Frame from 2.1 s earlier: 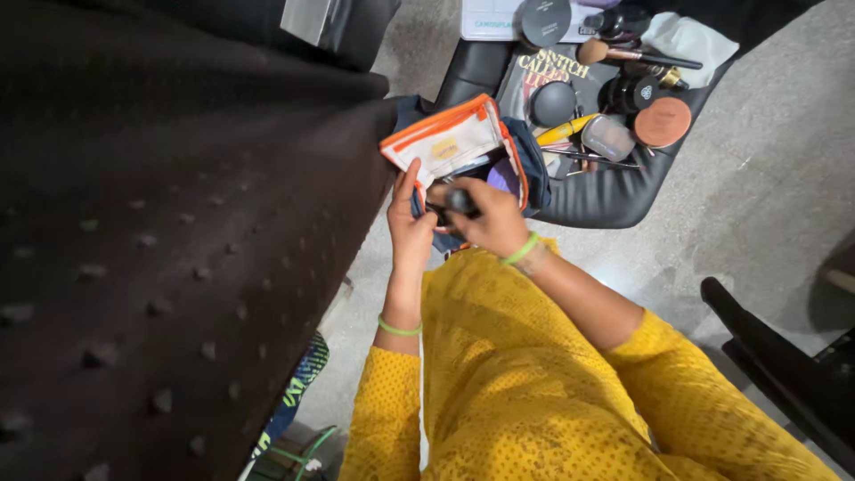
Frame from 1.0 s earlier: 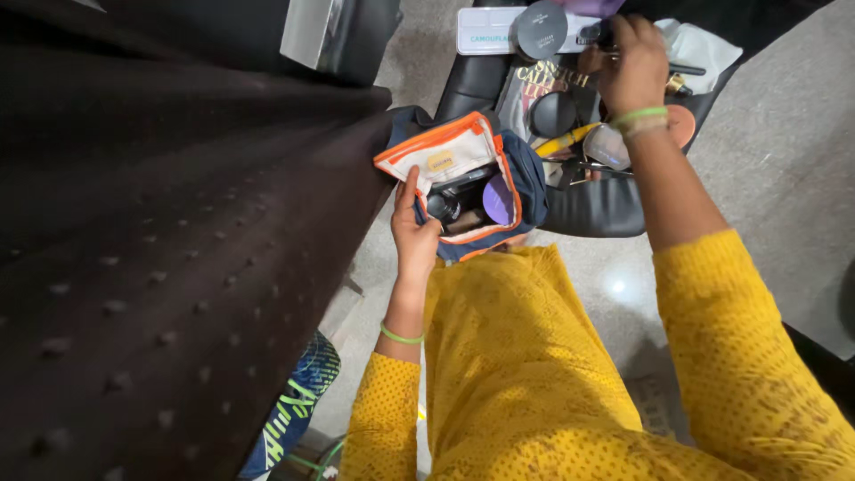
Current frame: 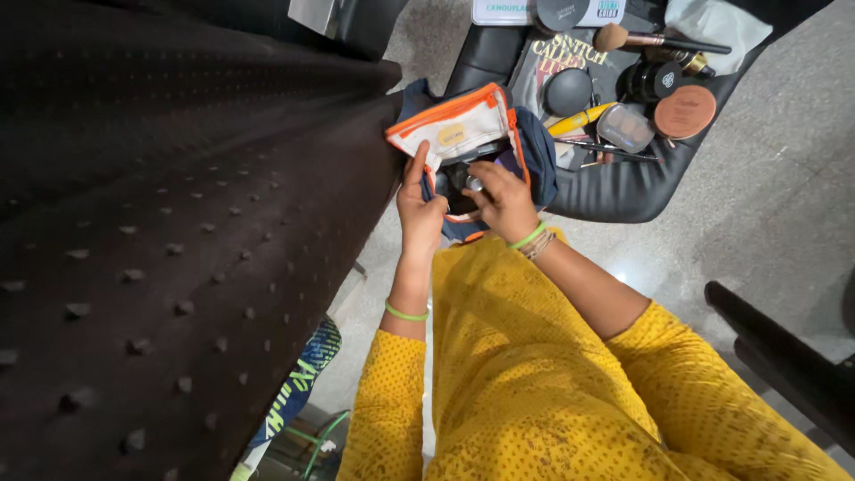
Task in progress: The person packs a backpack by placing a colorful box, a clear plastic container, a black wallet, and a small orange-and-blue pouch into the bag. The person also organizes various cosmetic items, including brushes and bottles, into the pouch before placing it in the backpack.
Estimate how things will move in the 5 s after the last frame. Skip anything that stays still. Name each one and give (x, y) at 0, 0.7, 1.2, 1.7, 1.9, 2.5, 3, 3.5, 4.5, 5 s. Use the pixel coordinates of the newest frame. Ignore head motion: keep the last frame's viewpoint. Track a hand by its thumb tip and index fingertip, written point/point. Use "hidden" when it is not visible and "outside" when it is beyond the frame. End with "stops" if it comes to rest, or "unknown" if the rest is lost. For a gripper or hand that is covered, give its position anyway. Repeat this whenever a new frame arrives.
black spray bottle: (473, 182) (468, 180) (463, 175) (464, 181) (462, 186) (458, 211) (463, 231) (464, 227) hidden hidden
purple bottle with pink cap: hidden hidden outside (642, 6) (554, 109) (441, 198) (453, 209) (457, 193) (463, 179) (464, 172)
left hand: (442, 203)/(427, 141) (443, 204)/(429, 146) (441, 203)/(427, 144) (442, 204)/(428, 146) (439, 206)/(427, 146) (439, 213)/(424, 161) (435, 217)/(423, 161) (445, 212)/(422, 158) (443, 214)/(429, 163) (451, 212)/(448, 163)
right hand: (468, 190)/(472, 168) (612, 31)/(610, 8) (628, 15)/outside (650, 11)/outside (599, 127)/(607, 135) (470, 204)/(449, 196) (480, 202)/(472, 198) (491, 178)/(475, 153) (481, 237)/(462, 221) (481, 174)/(489, 161)

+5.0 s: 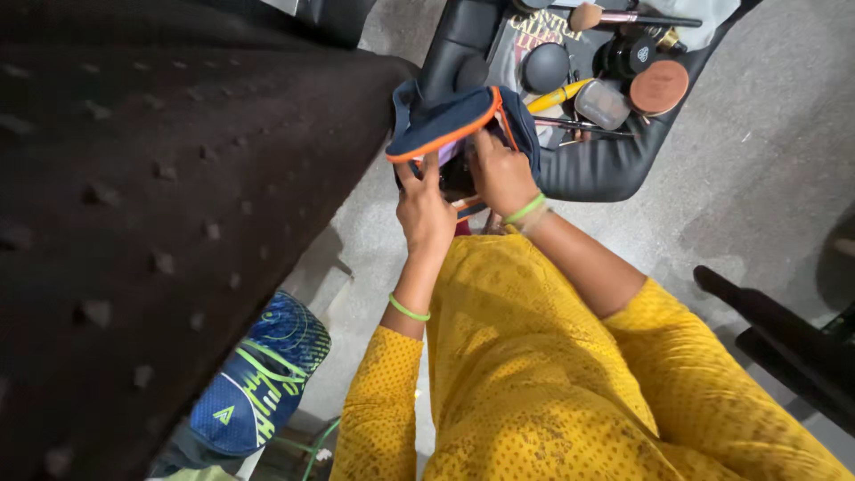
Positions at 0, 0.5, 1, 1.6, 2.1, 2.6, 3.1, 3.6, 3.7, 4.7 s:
navy pouch with orange zipper: (461, 140) (462, 155) (466, 160) (470, 150) (468, 159) (453, 173) (450, 175) (437, 172) (450, 169) (446, 178)
black spray bottle: hidden (466, 181) (467, 182) (473, 165) (471, 167) (456, 172) (454, 177) hidden hidden (451, 170)
purple bottle with pink cap: (448, 152) (449, 161) (450, 170) (447, 170) (444, 171) (431, 178) (429, 184) hidden hidden (428, 182)
black powder jar with white lettering: (532, 3) outside (561, 52) (449, 205) (452, 202) (441, 215) (439, 219) (439, 217) hidden hidden
plain black round compact: (545, 67) (545, 67) (545, 67) (545, 67) (545, 67) (545, 67) (545, 73) (473, 188) (444, 215) (435, 209)
black makeup sponge: (472, 72) (472, 72) (472, 72) (472, 72) (472, 72) (472, 72) (472, 72) (472, 72) (472, 72) (508, 74)
left hand: (437, 195)/(431, 144) (438, 198)/(421, 163) (462, 217)/(424, 166) (443, 223)/(430, 163) (442, 221)/(424, 163) (423, 233)/(396, 178) (422, 235)/(394, 186) stops
right hand: (465, 155)/(472, 141) (537, 46)/outside (536, 79)/(578, 16) (444, 228)/(436, 177) (529, 173)/(525, 163) (593, 149)/(587, 117) (542, 104)/(551, 56) (482, 217)/(474, 160) (450, 238)/(433, 195) (504, 94)/(521, 65)

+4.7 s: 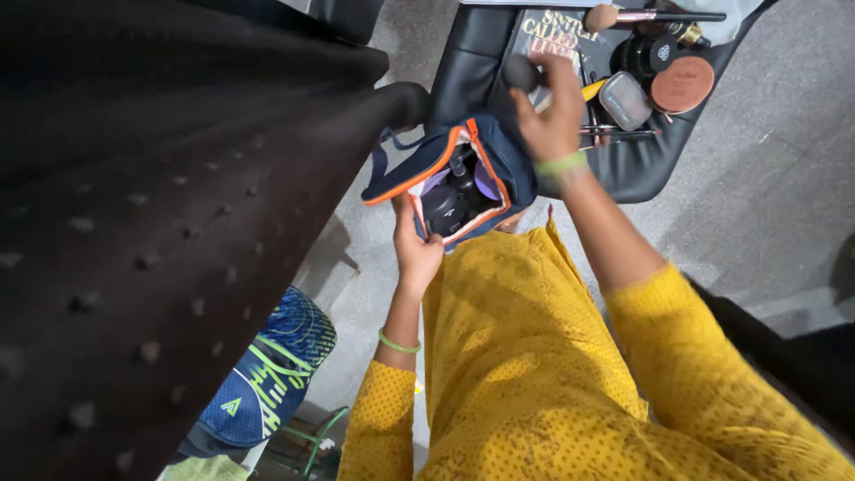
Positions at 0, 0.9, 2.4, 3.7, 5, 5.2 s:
navy pouch with orange zipper: (454, 176) (466, 170) (467, 170) (474, 167) stops
black spray bottle: (460, 168) (467, 176) hidden hidden (472, 181) (473, 177)
black makeup sponge: (521, 72) hidden hidden hidden (490, 210) (490, 204)
peach round compact: (683, 84) (683, 84) (463, 212) hidden (506, 165) (505, 158)
left hand: (432, 233)/(405, 186) (439, 227)/(413, 181) (447, 230)/(418, 182) (448, 229)/(431, 184) (449, 220)/(424, 170) (447, 219)/(423, 168)
right hand: (516, 93)/(535, 63) (478, 240)/(487, 231) (466, 220)/(462, 180) (488, 193)/(494, 156) (509, 228)/(527, 225) (528, 210)/(535, 197)

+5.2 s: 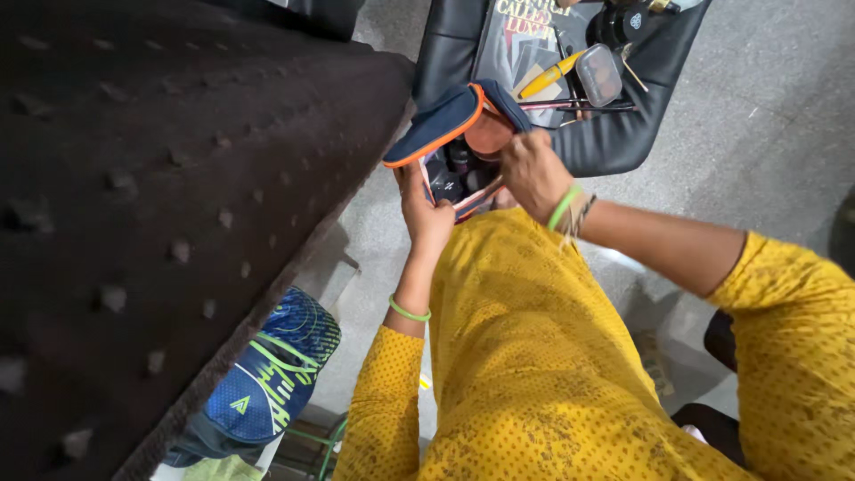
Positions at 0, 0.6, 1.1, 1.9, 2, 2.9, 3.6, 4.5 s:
black jar with white logo: (621, 23) (621, 23) (621, 23) (621, 23) (621, 23) (621, 23) (602, 23) (442, 176)
large rose-gold makeup brush: (574, 1) (574, 1) (574, 1) outside (605, 2) (656, 60) (614, 85) (614, 85)
left hand: (437, 199)/(410, 149) (443, 196)/(420, 146) (441, 195)/(417, 145) (437, 192)/(416, 146) (439, 192)/(415, 144) (438, 190)/(413, 143) (438, 192)/(414, 144) (441, 198)/(430, 168)
right hand: (513, 182)/(519, 169) (503, 162)/(505, 159) (637, 27)/(641, 2) (594, 43)/outside (605, 36)/outside (640, 85)/(651, 87) (598, 41)/(639, 6) (459, 195)/(443, 152)

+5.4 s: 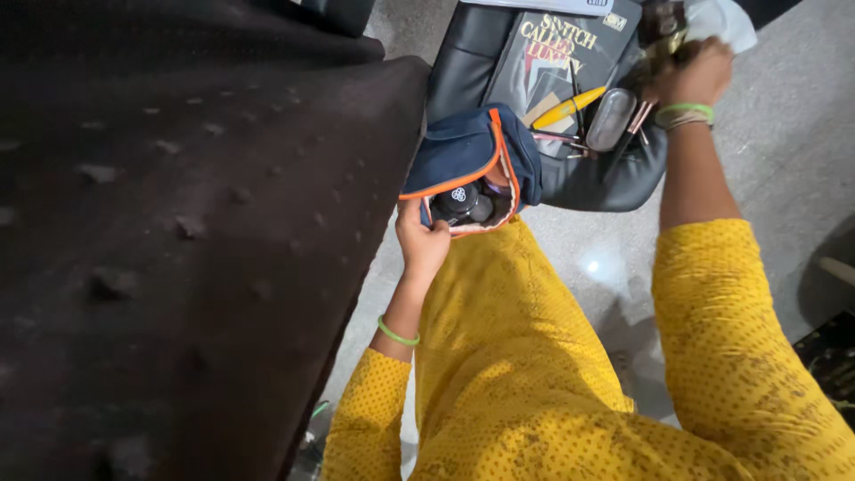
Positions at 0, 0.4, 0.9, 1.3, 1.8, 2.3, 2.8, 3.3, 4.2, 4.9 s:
brown bottle with gold cap: (664, 27) (662, 7) (645, 9) (515, 182) hidden hidden hidden hidden hidden hidden
small clear-lidded plastic case: (611, 119) (611, 119) (611, 119) (611, 119) (611, 119) (611, 119) (609, 120) (657, 104) hidden hidden
left hand: (436, 219)/(425, 182) (436, 218)/(426, 179) (437, 216)/(429, 180) (440, 215)/(424, 183) (441, 223)/(421, 198) (438, 218)/(425, 192) (436, 218)/(428, 191) (443, 224)/(438, 200) (448, 223)/(437, 194) (449, 222)/(448, 201)
right hand: (667, 62)/(692, 49) (668, 28)/outside (646, 19)/outside (490, 197)/(510, 156) (450, 187)/(451, 157) (464, 184)/(456, 162) (602, 150)/(616, 141) (653, 129)/(664, 119) (502, 213)/(505, 209) (480, 227)/(489, 220)

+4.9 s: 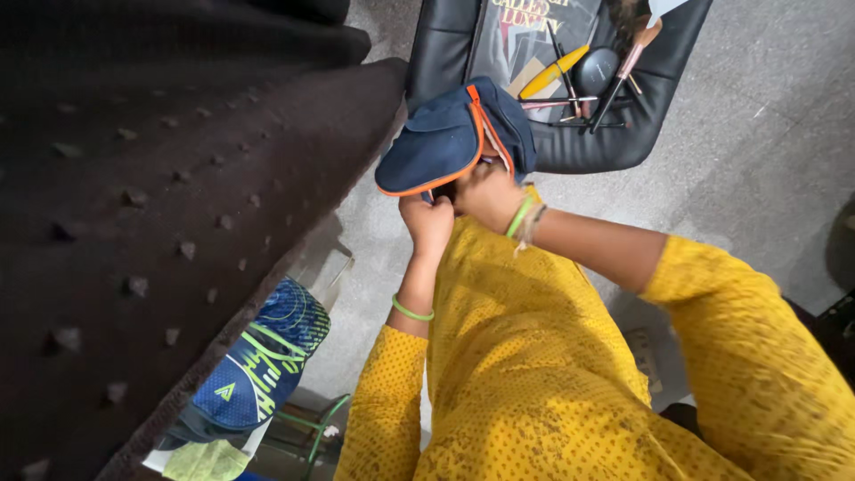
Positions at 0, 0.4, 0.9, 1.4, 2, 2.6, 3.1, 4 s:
large rose-gold makeup brush: (623, 73) (623, 73) (623, 73) (623, 73) (623, 73) (619, 62) (579, 129) hidden
small glossy black compact: (597, 69) (585, 75) (598, 68) (444, 195) hidden hidden hidden hidden
right hand: (468, 200)/(476, 191) (579, 88)/(578, 65) (597, 84)/(618, 66) (444, 182)/(446, 160) (445, 201)/(438, 187) (606, 65)/(630, 63) (558, 133)/(570, 133) (466, 189)/(462, 163)

